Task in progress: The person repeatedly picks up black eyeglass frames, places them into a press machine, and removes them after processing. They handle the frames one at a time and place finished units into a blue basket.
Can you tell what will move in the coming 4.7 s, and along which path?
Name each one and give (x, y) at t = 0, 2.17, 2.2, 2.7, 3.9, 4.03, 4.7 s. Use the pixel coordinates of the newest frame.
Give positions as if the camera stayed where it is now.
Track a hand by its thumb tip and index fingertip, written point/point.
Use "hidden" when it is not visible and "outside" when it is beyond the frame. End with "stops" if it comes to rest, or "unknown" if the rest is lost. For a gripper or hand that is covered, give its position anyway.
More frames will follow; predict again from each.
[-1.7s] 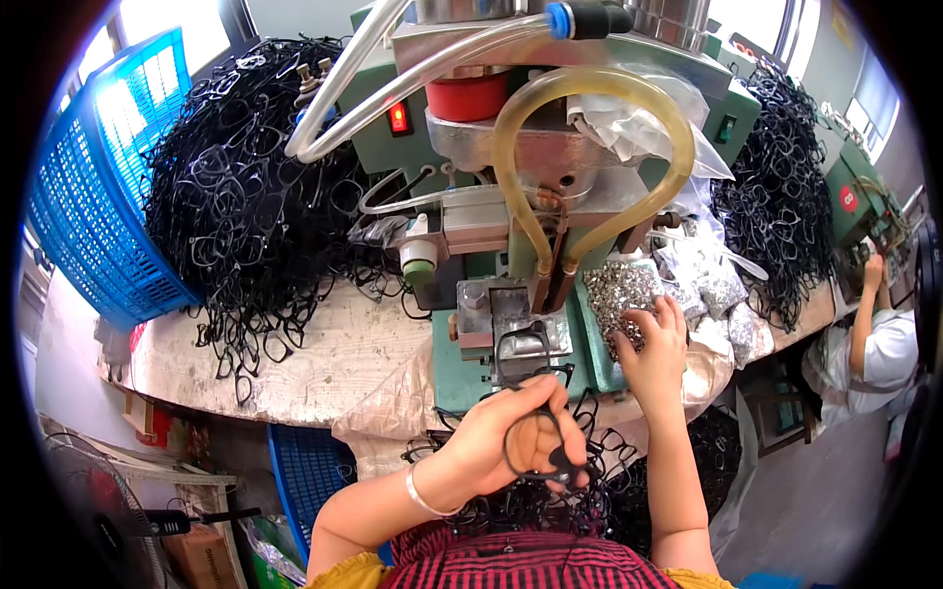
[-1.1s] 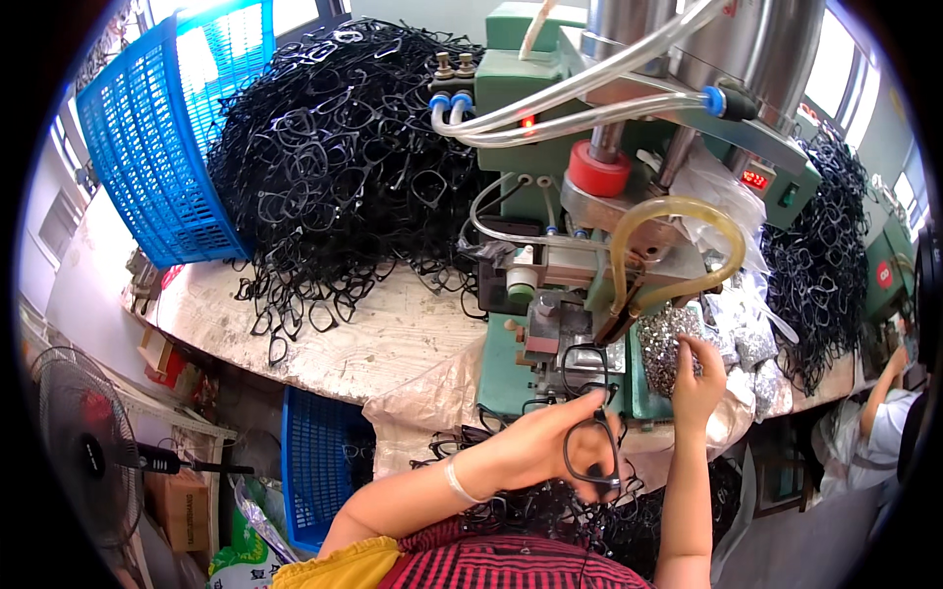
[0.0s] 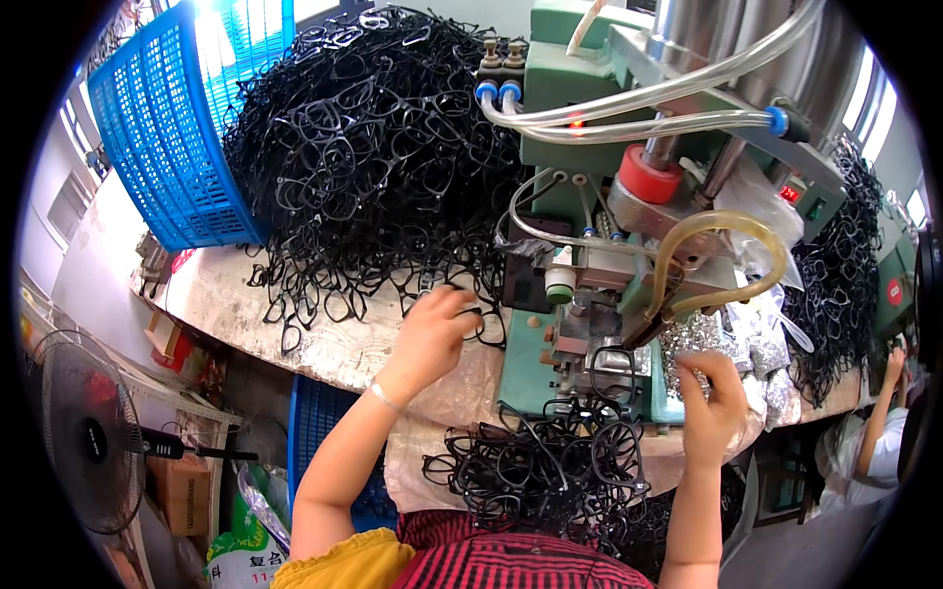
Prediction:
black eyeglass frame: (460, 306) (615, 399) (613, 400) (616, 408) hidden hidden hidden
black eyeglass frame: hidden hidden hidden hidden (517, 342) (570, 369) (544, 308)
left hand: (465, 332)/(475, 324) (623, 436)/(606, 421) (623, 434)/(608, 421) (526, 286)/(508, 260) (506, 343)/(477, 342) (616, 417)/(541, 377) (568, 262)/(548, 285)
right hand: (682, 373)/(686, 366) (686, 359)/(689, 354) (681, 355)/(684, 350) (693, 363)/(695, 357) (641, 344)/(669, 304) (636, 345)/(662, 304) (623, 348)/(658, 308)

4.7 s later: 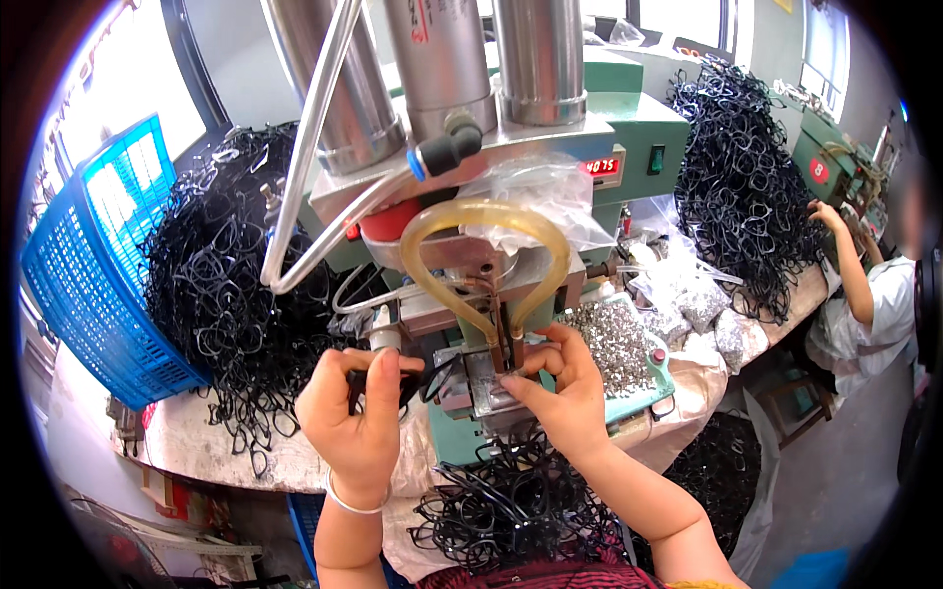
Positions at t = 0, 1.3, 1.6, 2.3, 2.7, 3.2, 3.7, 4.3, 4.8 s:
black eyeglass frame: (408, 383) (523, 442) (522, 444) (522, 444) (522, 444) hidden hidden hidden hidden
black eyeglass frame: hidden hidden hidden hidden (327, 398) (484, 493) (536, 464) (517, 448) (517, 448)
left hand: (386, 348)/(384, 372) (572, 500)/(539, 483) (406, 382)/(357, 355) (384, 422)/(378, 413) (327, 405)/(313, 385) (452, 445)/(475, 462) (540, 423)/(560, 444) (416, 349)/(355, 326) (378, 435)/(383, 426)
right hand: (509, 384)/(534, 330) (619, 362)/(623, 357) (625, 343)/(624, 339) (592, 388)/(591, 379) (536, 369)/(554, 331) (556, 410)/(553, 360) (621, 350)/(623, 343) (613, 333)/(613, 326) (659, 396)/(661, 390)

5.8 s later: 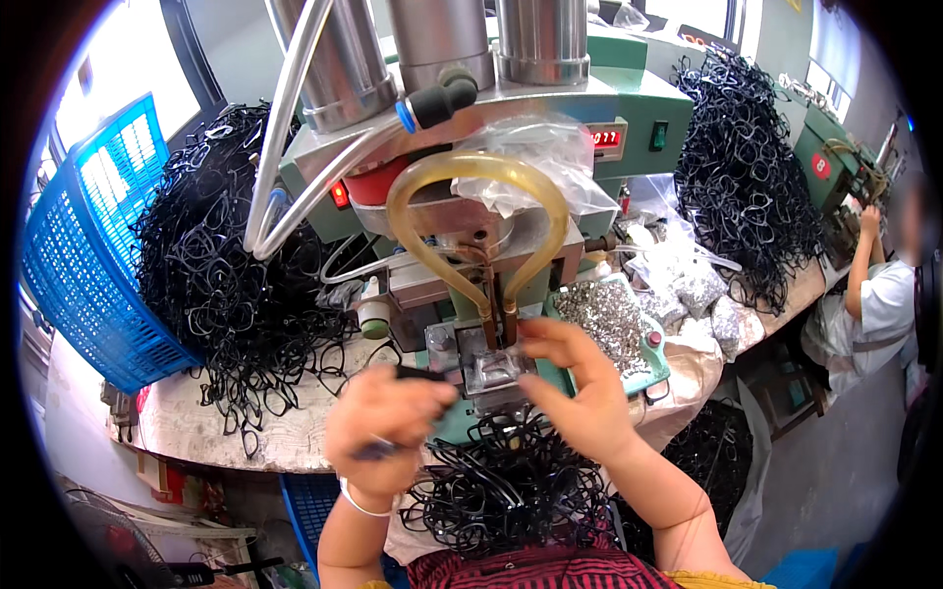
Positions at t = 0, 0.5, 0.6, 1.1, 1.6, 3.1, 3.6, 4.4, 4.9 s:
black eyeglass frame: (401, 412) (507, 424) (507, 429) (507, 429) (507, 429) hidden hidden hidden hidden
bunch of black eyeglass frames: (504, 486) (504, 486) (504, 486) (548, 485) (645, 506) hidden hidden hidden hidden
left hand: (426, 411)/(428, 414) (519, 446)/(523, 430) (505, 461)/(496, 435) (515, 536)/(512, 508) (636, 540)/(656, 518) (584, 381)/(610, 388) (415, 513)/(426, 505) (450, 542)/(449, 543) (442, 538)/(443, 535)
right hand: (525, 383)/(529, 327) (610, 343)/(611, 335) (621, 337)/(618, 328) (627, 333)/(624, 325) (605, 343)/(603, 333) (664, 309)/(660, 294) (701, 238)/(685, 220) (716, 248)/(724, 227) (737, 255)/(746, 234)

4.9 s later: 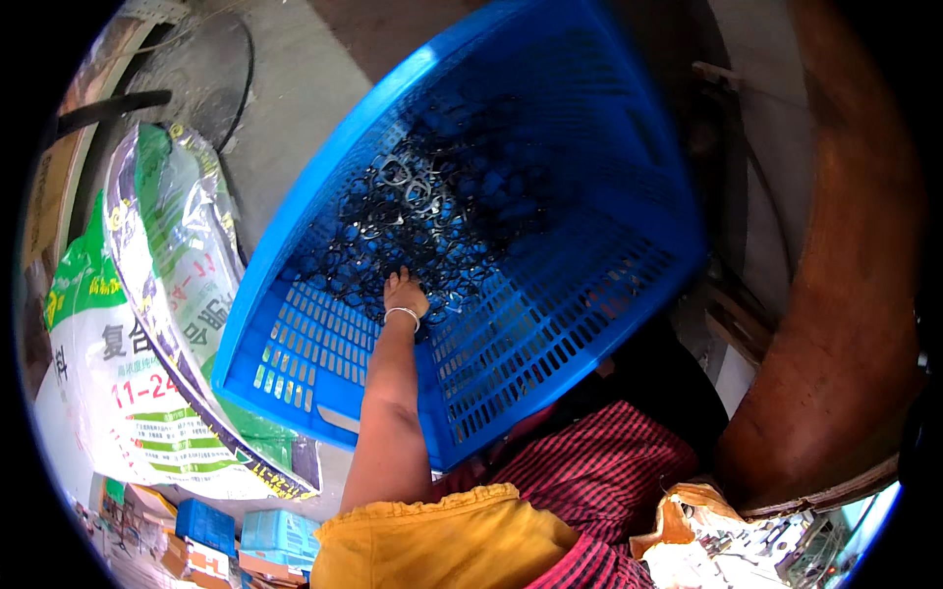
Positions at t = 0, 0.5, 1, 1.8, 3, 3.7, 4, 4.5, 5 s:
black eyeglass frame: hidden (416, 304) (475, 346) (785, 564) (749, 554) stops
left hand: (419, 292)/(414, 278) (423, 314)/(416, 307) (496, 334)/(492, 335) (786, 576)/(792, 563) (740, 559)/(744, 564) outside outside unknown
right hand: (751, 544)/(754, 542) (715, 548)/(718, 545) (712, 517)/(714, 513) (753, 530)/(763, 529) (726, 504)/(730, 506) (743, 501)/(743, 502) (743, 491)/(742, 490) (751, 499)/(749, 500) (753, 496)/(756, 495)

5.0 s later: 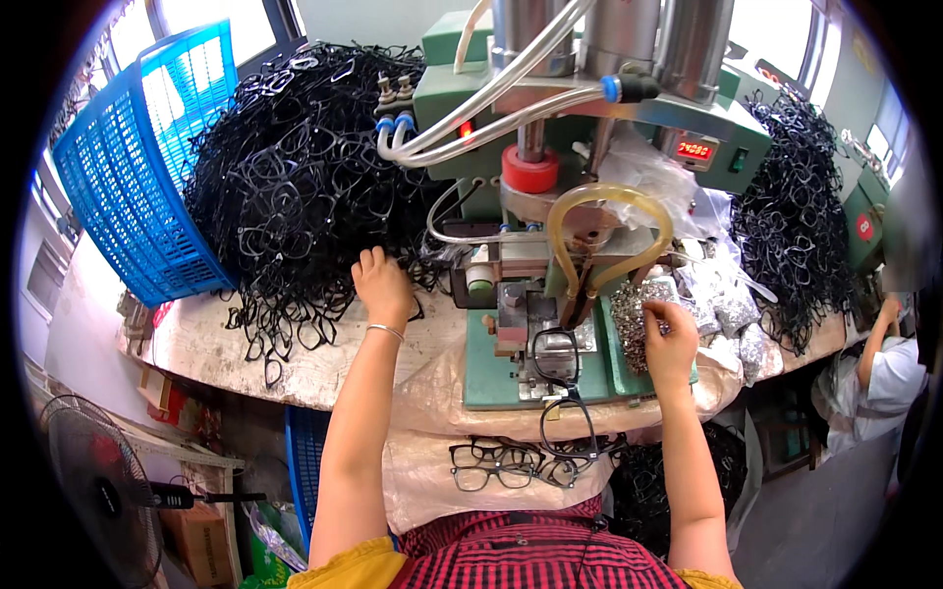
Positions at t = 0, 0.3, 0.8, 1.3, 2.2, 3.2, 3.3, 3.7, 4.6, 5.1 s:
black eyeglass frame: hidden (384, 290) (443, 307) (546, 373) (562, 398) (562, 398) (562, 398) hidden hidden hidden
black eyeglass frame: hidden hidden hidden hidden hidden (386, 320) (393, 316) (386, 312) (555, 397) (559, 395)
left hand: (403, 269)/(395, 267) (382, 293)/(376, 299) (455, 311)/(458, 302) (536, 403)/(550, 398) (484, 436)/(480, 416) (378, 327)/(376, 326) (387, 328)/(385, 326) (383, 315)/(379, 317) (522, 419)/(548, 410) (393, 329)/(403, 322)
right hand: (652, 314)/(652, 308) (656, 355)/(658, 348) (566, 327)/(590, 287) (647, 375)/(661, 351) (656, 321)/(659, 316) (607, 338)/(610, 324) (596, 331)/(604, 314) (565, 327)/(594, 277) (615, 311)/(621, 303) (653, 314)/(655, 309)

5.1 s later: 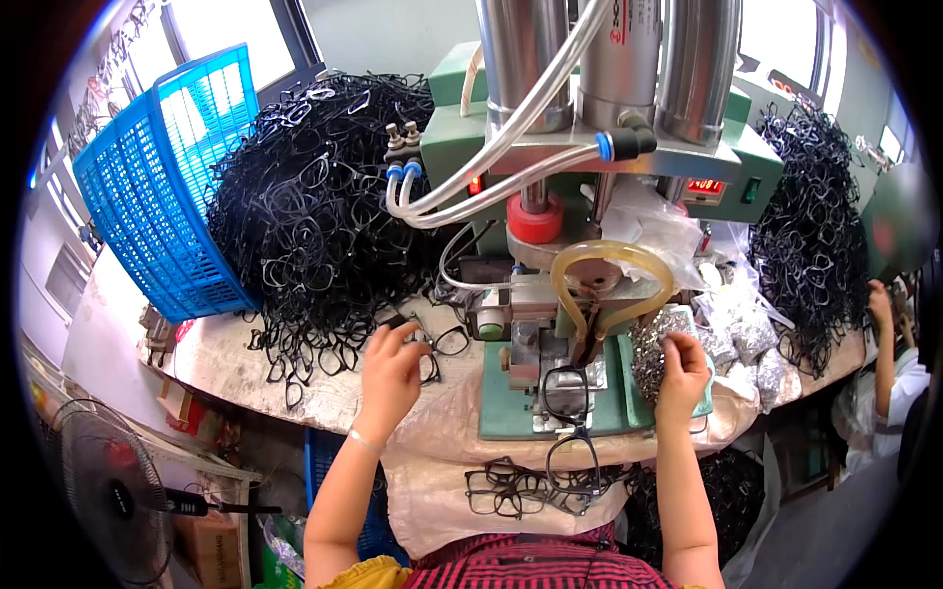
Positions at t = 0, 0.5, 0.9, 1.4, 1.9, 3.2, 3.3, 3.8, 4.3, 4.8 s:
black eyeglass frame: hidden (377, 342) (378, 355) (449, 327) (567, 423) (570, 432) (570, 432) (570, 432) hidden hidden
black eyeglass frame: hidden hidden hidden hidden hidden (374, 371) (381, 355) (426, 360) (566, 420) (577, 435)
left hand: (412, 359)/(421, 353) (378, 336)/(377, 339) (383, 353)/(384, 358) (468, 334)/(473, 323) (565, 441)/(579, 431) (371, 354)/(373, 353) (379, 343)/(382, 339) (417, 365)/(419, 357) (557, 436)/(572, 432) (511, 408)/(501, 391)
right hand: (669, 344)/(671, 339) (661, 400)/(666, 393) (594, 357)/(612, 338) (574, 363)/(594, 331) (658, 368)/(665, 356) (701, 404)/(703, 399) (669, 392)/(668, 383) (585, 362)/(610, 321) (645, 373)/(650, 355) (675, 366)/(675, 362)

